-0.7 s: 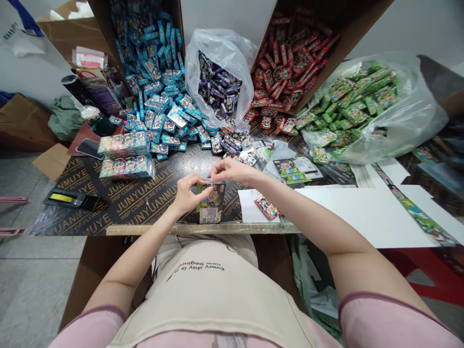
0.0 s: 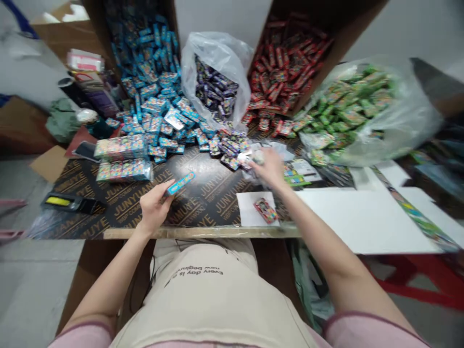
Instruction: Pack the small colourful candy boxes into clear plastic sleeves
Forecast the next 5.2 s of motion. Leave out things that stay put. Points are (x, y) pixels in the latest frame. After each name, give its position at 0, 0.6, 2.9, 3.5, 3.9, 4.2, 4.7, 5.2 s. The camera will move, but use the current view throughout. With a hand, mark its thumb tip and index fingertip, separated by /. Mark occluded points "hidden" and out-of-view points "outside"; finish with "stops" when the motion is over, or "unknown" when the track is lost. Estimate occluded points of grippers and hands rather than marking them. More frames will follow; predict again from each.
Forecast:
clear sleeve pack of candy boxes: (179, 185) (121, 169) stops
clear sleeve with printed card: hidden hidden (195, 183) (214, 193) (205, 208) (211, 198) (209, 191) (215, 203)
left hand: (174, 193)/(175, 183) (146, 176)/(142, 169) (205, 200)/(203, 174) (210, 216)/(217, 192) (208, 202)/(214, 199) (207, 195)/(206, 203) (208, 200)/(207, 195) (204, 179)/(213, 184)

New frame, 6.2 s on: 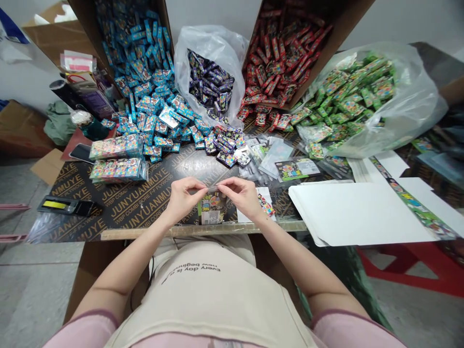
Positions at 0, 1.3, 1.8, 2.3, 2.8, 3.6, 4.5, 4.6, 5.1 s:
clear sleeve with printed card: (212, 205) (184, 190) (176, 194) (184, 194) (189, 194) (190, 204) stops
blue candy box: hidden (193, 136) (200, 195) (213, 188) hidden hidden hidden hidden hidden
red candy box: hidden hidden hidden hidden hidden (223, 125) (220, 146) (222, 156) (218, 176)
left hand: (209, 189)/(207, 192) (165, 187)/(164, 186) (197, 182)/(200, 186) (200, 203)/(199, 173) (202, 203)/(195, 169) (208, 212)/(208, 189) stops
right hand: (219, 186)/(218, 188) (192, 145)/(196, 135) (205, 201)/(201, 179) (216, 199)/(214, 178) (210, 202)/(209, 180) (217, 129)/(216, 128) (227, 136)/(226, 139) (227, 146)/(225, 148) (225, 159)/(226, 151)

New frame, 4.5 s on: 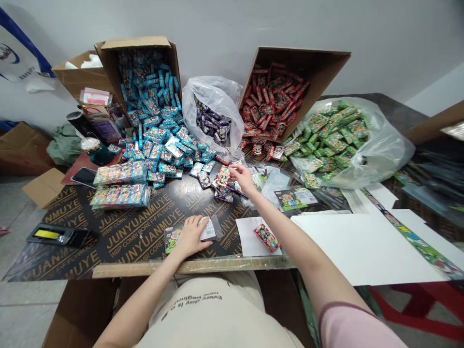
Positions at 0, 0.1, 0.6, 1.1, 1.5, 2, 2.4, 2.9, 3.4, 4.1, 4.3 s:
clear sleeve with printed card: (190, 234) (190, 234) (190, 235) (190, 235) (190, 236) (189, 238) (190, 234) (180, 229) (179, 229) (184, 232) (187, 232)
red candy box: (223, 177) (225, 187) (222, 207) stops
purple candy box: hidden hidden (226, 185) (207, 217) (209, 248) (221, 233) (235, 197) (230, 218) (227, 223) (216, 229) (217, 232)
left hand: (209, 243)/(210, 219) (209, 243)/(210, 219) (210, 242)/(210, 219) (213, 218)/(211, 211) (216, 236)/(218, 239) (212, 224)/(212, 221) (209, 241)/(209, 211) (197, 234)/(204, 218) (197, 234)/(204, 219) (204, 240)/(198, 207) (205, 243)/(201, 208)
right hand: (229, 168)/(228, 169) (229, 177)/(227, 178) (227, 188)/(227, 180) (216, 231)/(211, 219) (213, 264)/(211, 227) (222, 243)/(223, 218) (231, 203)/(242, 185) (226, 233)/(238, 204) (227, 231)/(232, 209) (217, 242)/(213, 216) (219, 245)/(212, 219)

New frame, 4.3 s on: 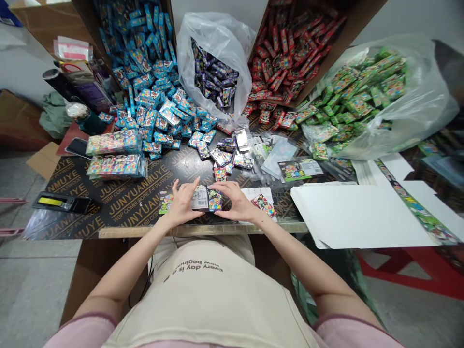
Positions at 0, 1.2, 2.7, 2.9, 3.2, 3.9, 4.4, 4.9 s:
clear sleeve with printed card: (184, 200) (182, 202) (190, 200) (192, 198) stops
red candy box: (220, 175) (220, 177) (217, 200) (218, 191) hidden hidden hidden hidden
green candy box: hidden hidden hidden hidden hidden (254, 174) (217, 190) (230, 189)
left hand: (202, 210)/(198, 177) (203, 209)/(200, 182) (199, 211)/(201, 180) (202, 205)/(200, 175) (208, 202)/(206, 176) (214, 199)/(214, 186) (217, 189)/(212, 198) (204, 211)/(204, 182)
right hand: (215, 212)/(210, 187) (219, 184)/(226, 166) (219, 210)/(212, 187) (219, 204)/(223, 177) (246, 175)/(248, 162) (269, 177)/(261, 159) (219, 202)/(222, 176) (229, 201)/(239, 176)

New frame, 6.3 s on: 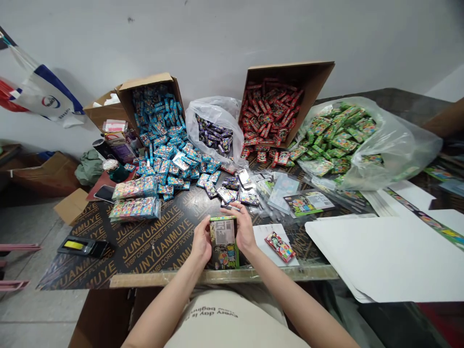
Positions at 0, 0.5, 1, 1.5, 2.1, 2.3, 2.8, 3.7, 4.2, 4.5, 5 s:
clear sleeve with printed card: (224, 243) (225, 242) (228, 243) (231, 243) (228, 242) (224, 241) (222, 242) (208, 238) (197, 239) (216, 237) (217, 241)
left hand: (209, 216)/(212, 220) (218, 219)/(217, 220) (220, 222)/(217, 225) (223, 229)/(226, 231) (213, 228)/(231, 222) (215, 227)/(228, 222) (215, 227)/(221, 227) (198, 224)/(194, 220) (215, 253)/(215, 242) (212, 223)/(216, 216) (214, 228)/(215, 228)
right hand: (230, 211)/(232, 206) (231, 215)/(230, 214) (230, 219)/(231, 219) (268, 218)/(265, 216) (273, 228)/(271, 231) (272, 221)/(274, 224) (222, 222)/(226, 223) (259, 222)/(259, 221) (258, 229)/(260, 231) (261, 225)/(263, 226) (226, 216)/(231, 205)

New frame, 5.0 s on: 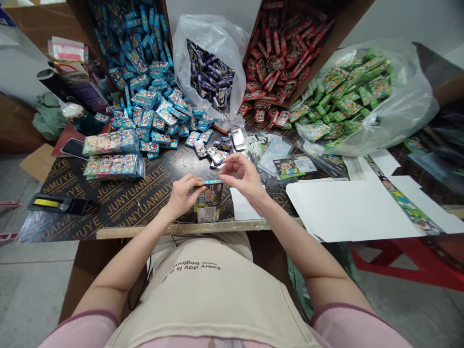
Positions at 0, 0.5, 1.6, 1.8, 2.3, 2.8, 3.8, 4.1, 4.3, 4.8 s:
clear sleeve with printed card: (209, 200) (205, 203) (111, 167) (106, 167) stops
clear sleeve with printed card: hidden hidden (283, 166) (275, 167) (266, 153) (190, 191) (207, 193) (198, 206) (199, 203) (205, 196)
left hand: (205, 187)/(205, 187) (208, 188)/(203, 189) (129, 176)/(133, 166) (128, 176)/(129, 167) (159, 169)/(152, 159) (191, 175)/(202, 168) (199, 213)/(216, 195) (210, 216)/(218, 192) (205, 200)/(211, 193) (201, 188)/(198, 200)
right hand: (219, 175)/(225, 164) (207, 181)/(197, 166) (250, 167)/(266, 155) (252, 165)/(263, 159) (257, 162)/(254, 154) (194, 223)/(192, 193) (215, 188)/(216, 189) (211, 204)/(209, 188) (212, 191)/(212, 170) (211, 178)/(212, 179)

